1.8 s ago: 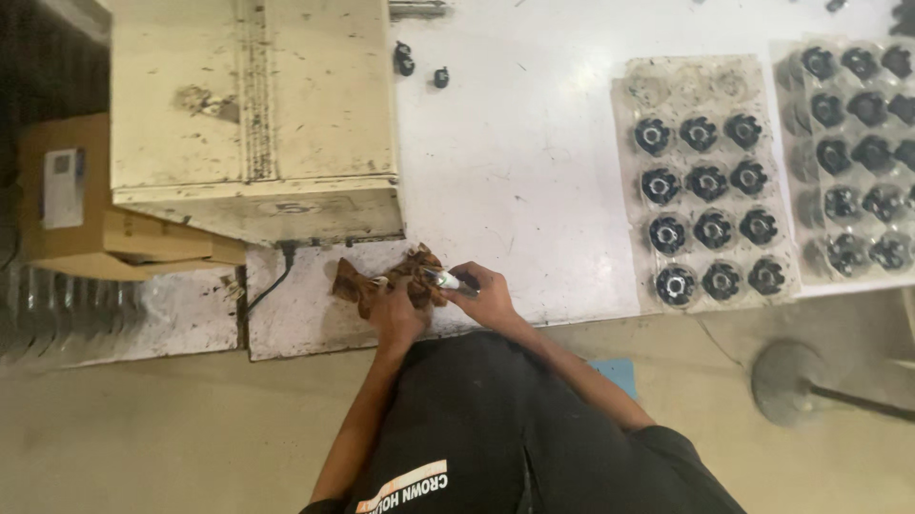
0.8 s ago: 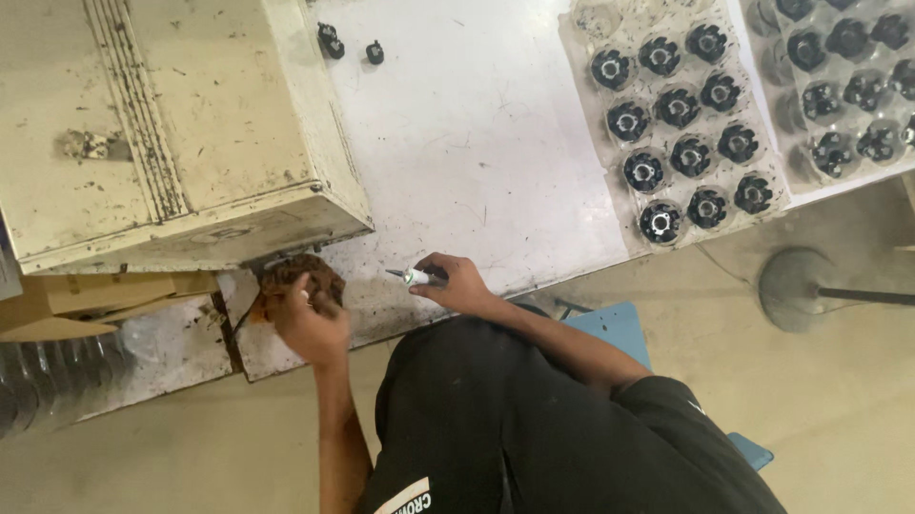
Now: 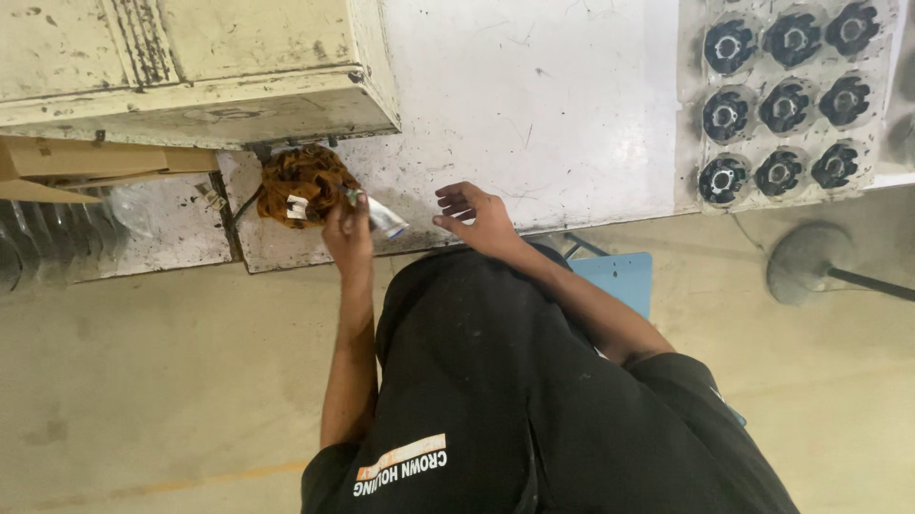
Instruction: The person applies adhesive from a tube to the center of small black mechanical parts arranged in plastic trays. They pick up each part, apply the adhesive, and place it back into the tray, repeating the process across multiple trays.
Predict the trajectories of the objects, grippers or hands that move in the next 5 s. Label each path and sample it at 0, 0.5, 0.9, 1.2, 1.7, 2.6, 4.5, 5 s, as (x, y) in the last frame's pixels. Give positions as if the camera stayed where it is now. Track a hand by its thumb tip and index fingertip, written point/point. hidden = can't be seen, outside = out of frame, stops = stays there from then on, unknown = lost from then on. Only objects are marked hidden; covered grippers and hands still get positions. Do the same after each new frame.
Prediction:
white adhesive tube with black nozzle: (382, 216) (340, 199) stops
left hand: (366, 187)/(365, 184) (335, 180)/(305, 176) (242, 264)/(238, 275) (248, 255)/(268, 257) (233, 259)/(276, 248) (227, 258)/(265, 251) (315, 215)/(285, 250) unknown
right hand: (438, 221)/(442, 196) (554, 189)/(560, 182) (674, 202)/(662, 209) (691, 179)/(665, 169) (684, 184)/(653, 214) (681, 186)/(656, 220) (691, 201)/(699, 211) (671, 215)/(674, 219)

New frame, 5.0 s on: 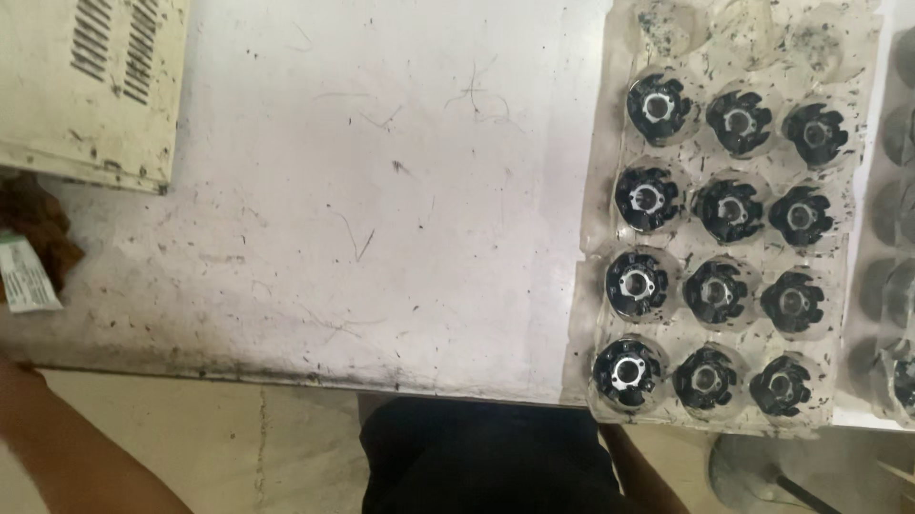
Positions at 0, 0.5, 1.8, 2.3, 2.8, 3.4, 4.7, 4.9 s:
white adhesive tube with black nozzle: (24, 274) (24, 274) (24, 274) (24, 274) (24, 274) (24, 274) (500, 431) (518, 456)
right hand: (566, 392)/(571, 397) (581, 393)/(581, 387) (531, 357)/(497, 315) (532, 354)/(493, 309) (475, 333)/(457, 317) (514, 336)/(519, 314) (517, 497)/(546, 470) (539, 489)/(552, 472)

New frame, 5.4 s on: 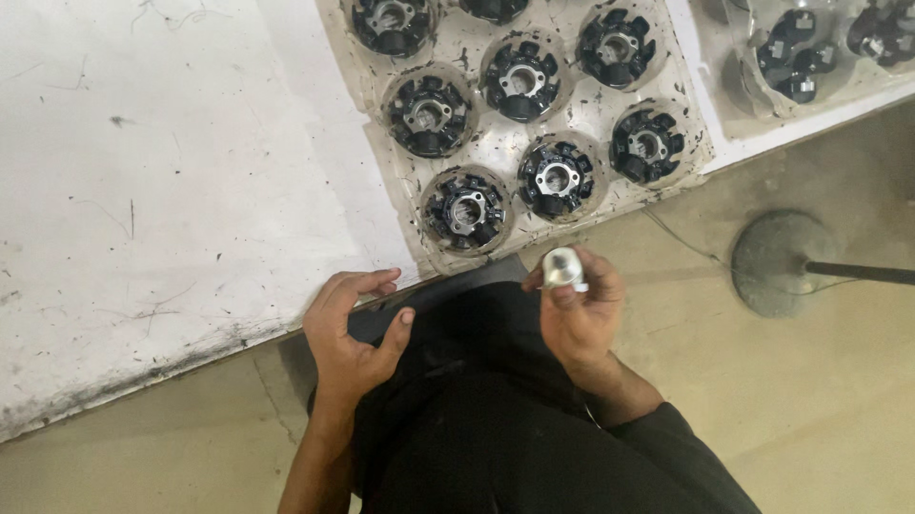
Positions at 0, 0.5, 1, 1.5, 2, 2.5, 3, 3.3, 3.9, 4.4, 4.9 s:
white adhesive tube with black nozzle: (563, 270) (605, 228) (583, 239) (568, 230) (548, 217) (520, 200) (511, 210) (393, 327) (293, 415) (295, 422) (294, 424)
left hand: (409, 303)/(392, 273) (429, 248)/(425, 229) (445, 244)/(446, 220) (459, 248)/(451, 218) (476, 258)/(446, 192) (456, 245)/(419, 202) (449, 248)/(427, 202) (452, 243)/(433, 200) (453, 254)/(433, 206) (459, 259)/(431, 212) (458, 261)/(428, 215)
right hand: (561, 295)/(575, 260) (610, 246)/(622, 223) (590, 255)/(601, 232) (590, 239)/(601, 217) (586, 217)/(614, 206) (560, 188)/(586, 199) (549, 205)/(576, 208) (439, 313)/(451, 311) (325, 394)/(322, 390) (324, 404)/(321, 398) (321, 411)/(319, 403)

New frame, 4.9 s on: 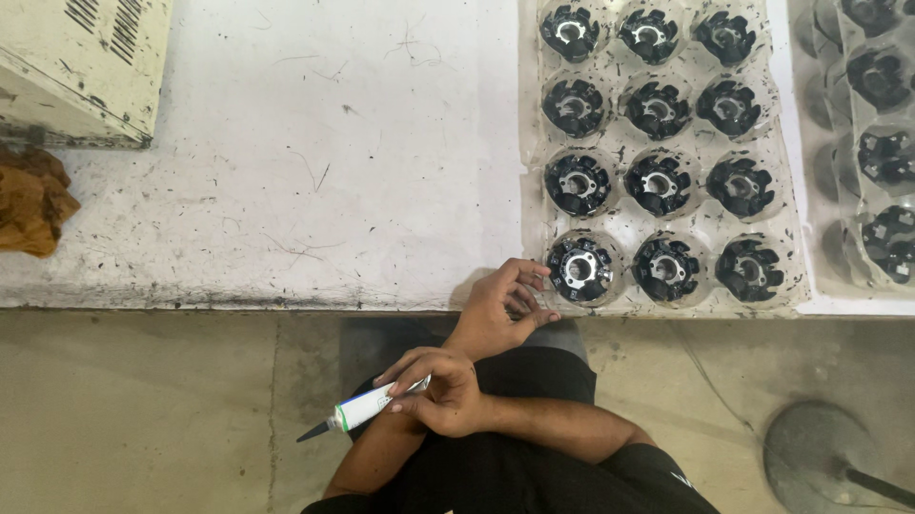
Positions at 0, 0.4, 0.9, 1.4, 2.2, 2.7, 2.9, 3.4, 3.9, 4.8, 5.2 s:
white adhesive tube with black nozzle: (366, 405) (366, 408) (368, 407) (365, 409) (353, 415) (362, 407) (434, 377) (579, 321) (560, 316) (456, 289) (452, 270)
left hand: (556, 319)/(544, 271) (555, 318)/(544, 275) (555, 314)/(543, 277) (549, 315)/(546, 283) (532, 305)/(538, 288) (527, 309)/(536, 293) (498, 289)/(491, 280) (418, 513)/outside (408, 513)/outside (378, 259)/(371, 258) (373, 257)/(367, 246)
right hand: (394, 404)/(400, 394) (394, 403)/(398, 395) (396, 403)/(398, 395) (393, 406)/(394, 398) (382, 415)/(382, 407) (393, 405)/(398, 395) (463, 389)/(476, 371) (593, 339)/(613, 326) (574, 335)/(594, 321) (468, 303)/(480, 302) (460, 285)/(475, 287)

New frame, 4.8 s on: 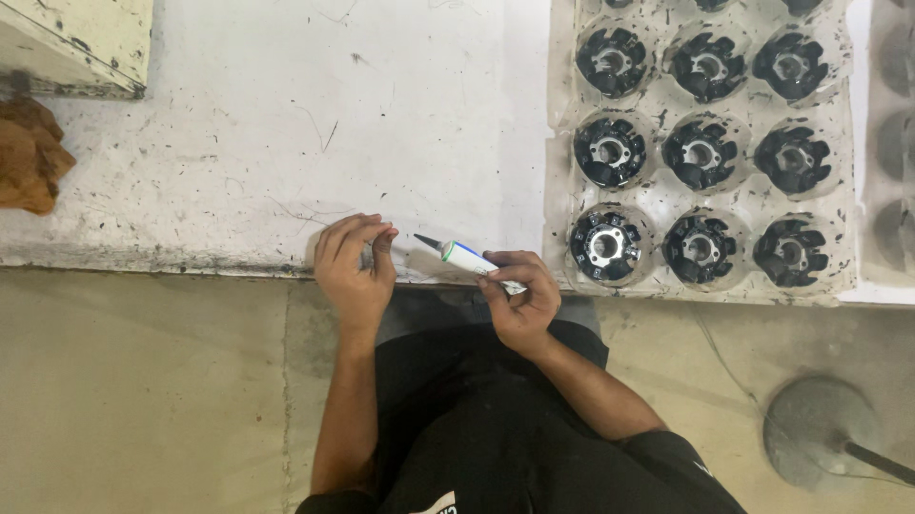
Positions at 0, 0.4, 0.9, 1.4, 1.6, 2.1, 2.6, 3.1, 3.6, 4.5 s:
white adhesive tube with black nozzle: (472, 261) (468, 242) stops
right hand: (483, 277)/(497, 276) (477, 257)/(492, 261) stops

